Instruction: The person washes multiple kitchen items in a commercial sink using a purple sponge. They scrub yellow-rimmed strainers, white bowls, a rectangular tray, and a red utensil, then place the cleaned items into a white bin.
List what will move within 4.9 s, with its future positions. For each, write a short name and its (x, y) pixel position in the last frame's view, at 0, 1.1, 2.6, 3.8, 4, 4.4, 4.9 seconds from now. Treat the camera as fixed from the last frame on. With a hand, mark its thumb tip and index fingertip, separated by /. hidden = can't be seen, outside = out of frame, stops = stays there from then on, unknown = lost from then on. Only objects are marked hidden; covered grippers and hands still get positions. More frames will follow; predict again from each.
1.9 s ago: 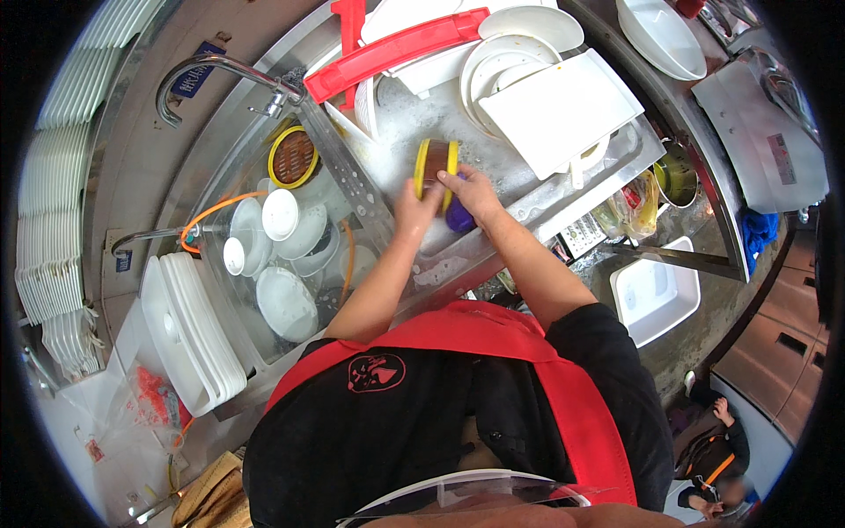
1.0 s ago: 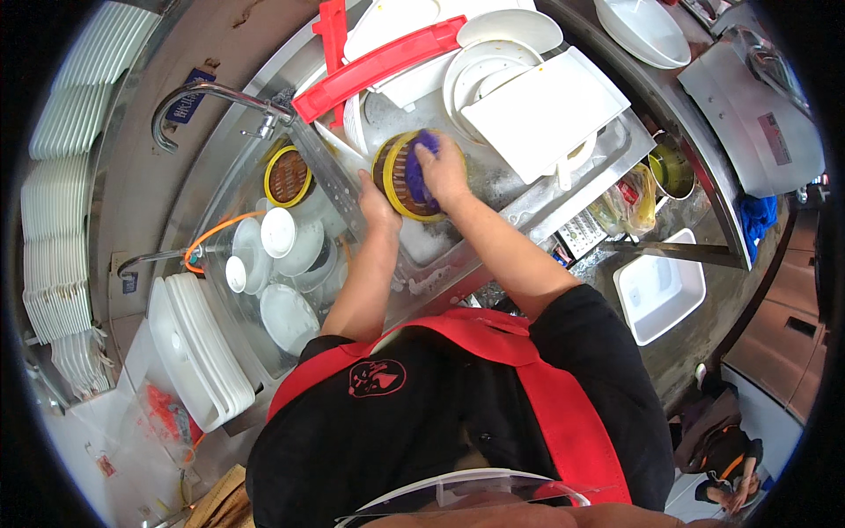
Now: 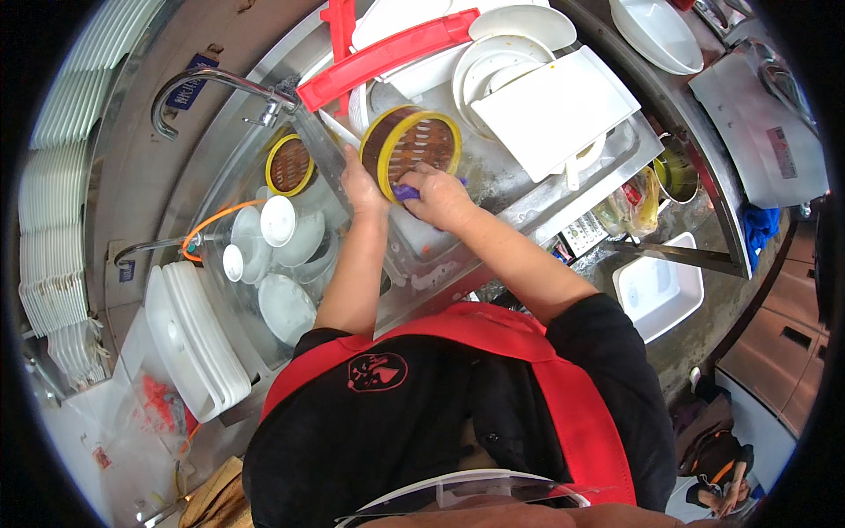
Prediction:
yellow-rimmed brown steamer basket: (411, 153) (412, 137) (357, 179) (377, 188) (376, 186) (342, 182) (352, 162)
purple scrubbing cloth: (409, 191) (456, 204) (442, 193) (412, 188) (412, 188) (453, 183) (464, 186)
left hand: (344, 149)/(366, 143) (358, 147)/(387, 130) (349, 178)/(375, 151) (375, 181)/(405, 157) (378, 184)/(409, 159) (338, 187)/(380, 160) (353, 178)/(389, 162)
right hand: (415, 195)/(409, 180) (443, 189)/(441, 175) (402, 210)/(402, 201) (403, 194)/(414, 191) (405, 196)/(412, 194) (443, 159)/(447, 154) (458, 172)/(453, 171)

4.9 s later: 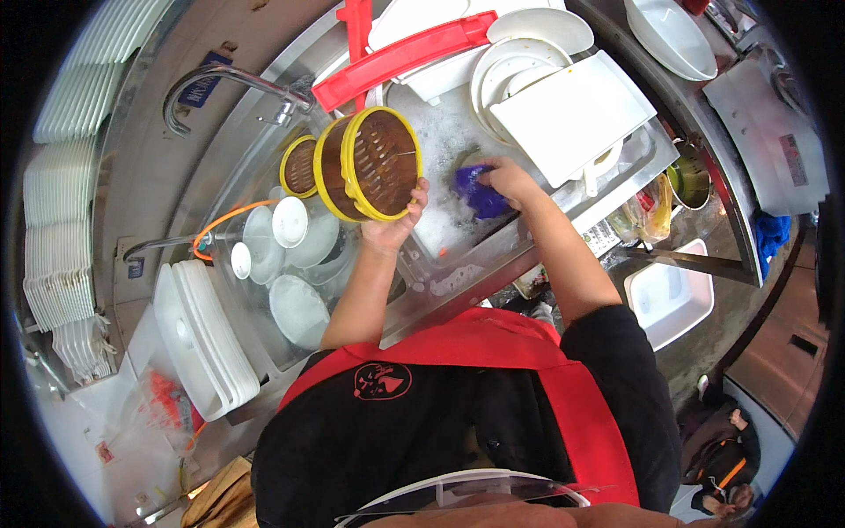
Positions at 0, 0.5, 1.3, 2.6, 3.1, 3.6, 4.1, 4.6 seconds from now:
yellow-rimmed brown steamer basket: (368, 164) (406, 163) (454, 158) (252, 241) stops
purple scrubbing cloth: (481, 190) (446, 197) hidden (526, 205) (516, 202) (512, 200) (470, 188) (461, 183)
left hand: (370, 180)/(407, 164) (395, 168)/(430, 154) (404, 165)/(425, 156) (491, 189)/(480, 184) (477, 182)/(479, 183) (423, 199)/(419, 162) (456, 180)/(463, 182) (467, 181)/(467, 184)
right hand: (476, 176)/(470, 174) (435, 172)/(432, 151) (437, 165)/(440, 139) (543, 221)/(538, 197) (531, 220)/(529, 197) (521, 201)/(520, 185) (467, 202)/(468, 184) (471, 199)/(467, 186)

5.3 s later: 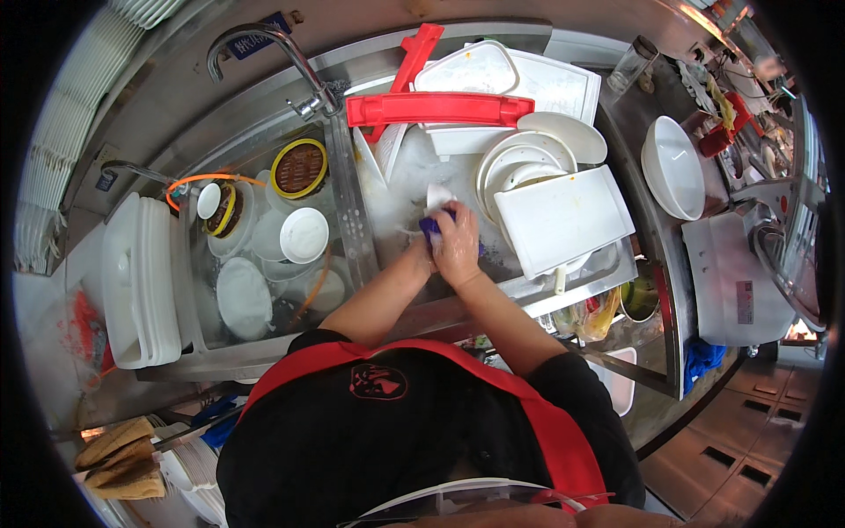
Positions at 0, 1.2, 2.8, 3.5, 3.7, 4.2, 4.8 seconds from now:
purple scrubbing cloth: (430, 227) (464, 256) (441, 244) (421, 233) (451, 224) (414, 268) (465, 264)
small white bowl: (440, 199) (250, 308) stops
dark gray bowl: hidden hidden (451, 224) (448, 202) (438, 219) (333, 192) (272, 237)
left hand: (446, 224)/(457, 224) (378, 210)/(380, 199) (428, 221)/(426, 213) (440, 226)/(454, 227) (436, 229)/(452, 232) (333, 202)/(337, 210) (431, 227)/(419, 211)
right hand: (437, 231)/(435, 215) (467, 255)/(464, 241) (435, 246)/(425, 230) (420, 221)/(417, 207) (456, 174)/(456, 170) (422, 255)/(416, 233) (480, 273)/(479, 253)

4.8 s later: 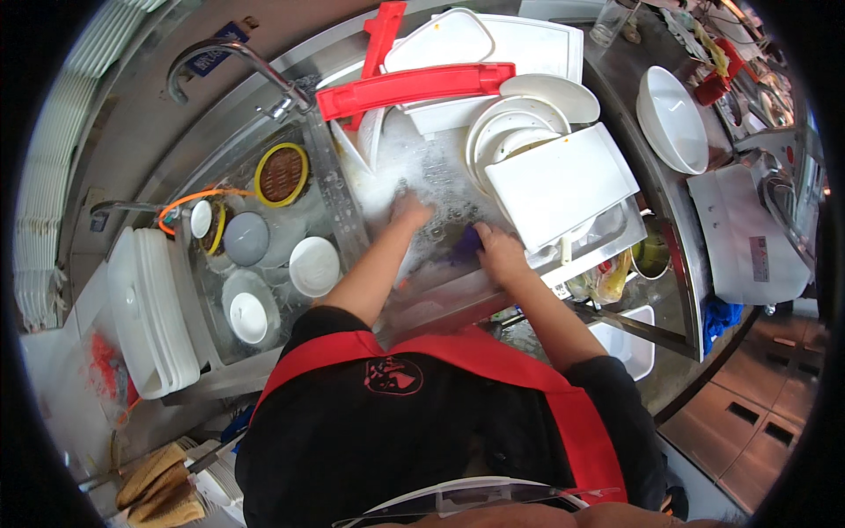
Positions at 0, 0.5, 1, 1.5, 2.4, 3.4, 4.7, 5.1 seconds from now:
purple scrubbing cloth: (466, 243) (471, 241) (473, 238) (477, 239) (440, 219) (442, 229) (408, 210) (439, 232)
white rectangular dish: hidden hidden hidden (425, 215) (402, 222) (419, 227) (404, 230) (415, 209)
left hand: (427, 208)/(413, 193) (414, 197)/(403, 194) (414, 197)/(409, 193) (413, 189)/(404, 187) (383, 217)/(378, 208) (397, 215)/(399, 209) (395, 217)/(402, 215) (381, 207)/(385, 200)
right hand: (483, 250)/(479, 229) (483, 255)/(486, 230) (483, 255)/(486, 228) (482, 257)/(484, 229) (435, 231)/(442, 205) (456, 247)/(449, 236) (417, 222)/(409, 208) (441, 250)/(431, 247)

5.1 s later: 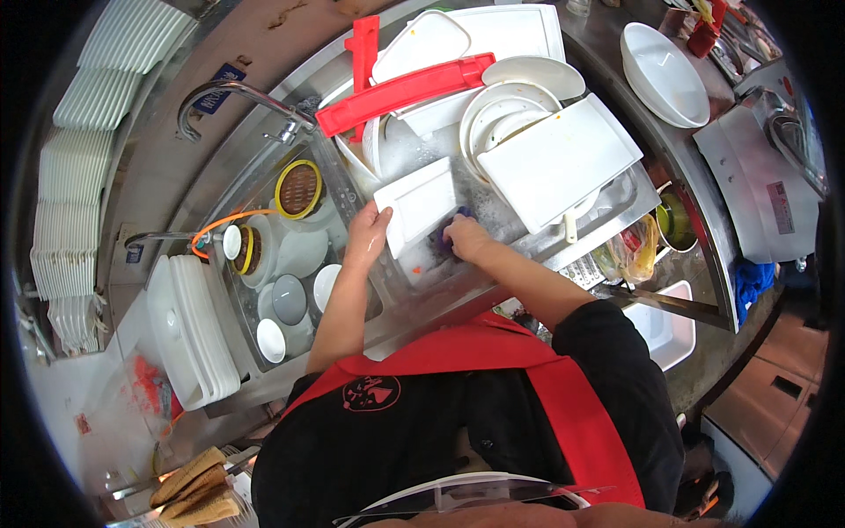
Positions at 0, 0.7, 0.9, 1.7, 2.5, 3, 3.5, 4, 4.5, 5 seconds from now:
purple scrubbing cloth: (453, 227) (475, 222) (487, 226) (480, 229) (482, 222) (412, 205) (423, 211) (421, 194) (418, 169) (434, 204)
white rectangular dish: (417, 206) (325, 271) (298, 293) stops
round white scalloped plate: hidden hidden hidden hidden (433, 211) (413, 197) (409, 191) (405, 182) (434, 157) (438, 193)
left hand: (389, 209)/(393, 202) (279, 283)/(272, 275) (361, 222)/(363, 207) (417, 200)/(415, 203) (429, 213)/(428, 205) (408, 231)/(406, 212) (389, 193)/(413, 193) (380, 194)/(382, 192) (430, 199)/(444, 193) (425, 201)/(434, 199)
right hand: (456, 244)/(446, 242) (491, 232)/(478, 224) (501, 233)/(490, 227) (493, 239)/(483, 231) (493, 230)/(489, 219) (392, 231)/(385, 213) (417, 246)/(410, 222) (469, 224)/(468, 219) (408, 180)/(408, 163) (447, 174)/(432, 170)

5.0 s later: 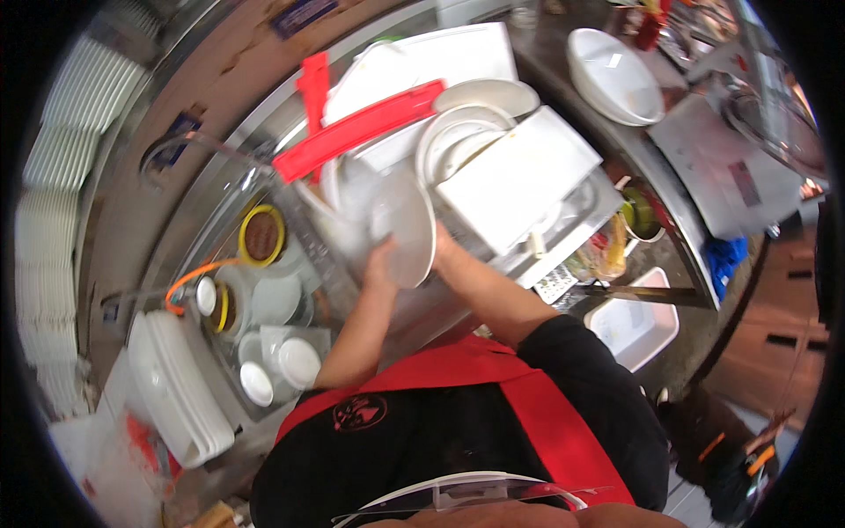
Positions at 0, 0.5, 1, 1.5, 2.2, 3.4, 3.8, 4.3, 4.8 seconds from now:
purple scrubbing cloth: (400, 240) (416, 268) (414, 231) (412, 234) (440, 261) (444, 261) (446, 260) stops
round white scalloped plate: (403, 227) (386, 218) (279, 260) (267, 342) (270, 323) stops
left hand: (390, 235)/(399, 232) (369, 224)/(367, 220) (245, 283)/(237, 289) (252, 326)/(234, 324) (414, 236)/(409, 235) (380, 227)/(388, 228) (385, 238)/(394, 239) (375, 256)/(384, 259) (409, 251)/(387, 254)
right hand: (409, 207)/(393, 204) (398, 212)/(375, 223) (420, 207)/(402, 210) (409, 248)/(408, 229) (450, 276)/(442, 257) (454, 277)/(445, 256) (454, 276)/(448, 255) (453, 271)/(449, 249) (453, 266)/(450, 246)

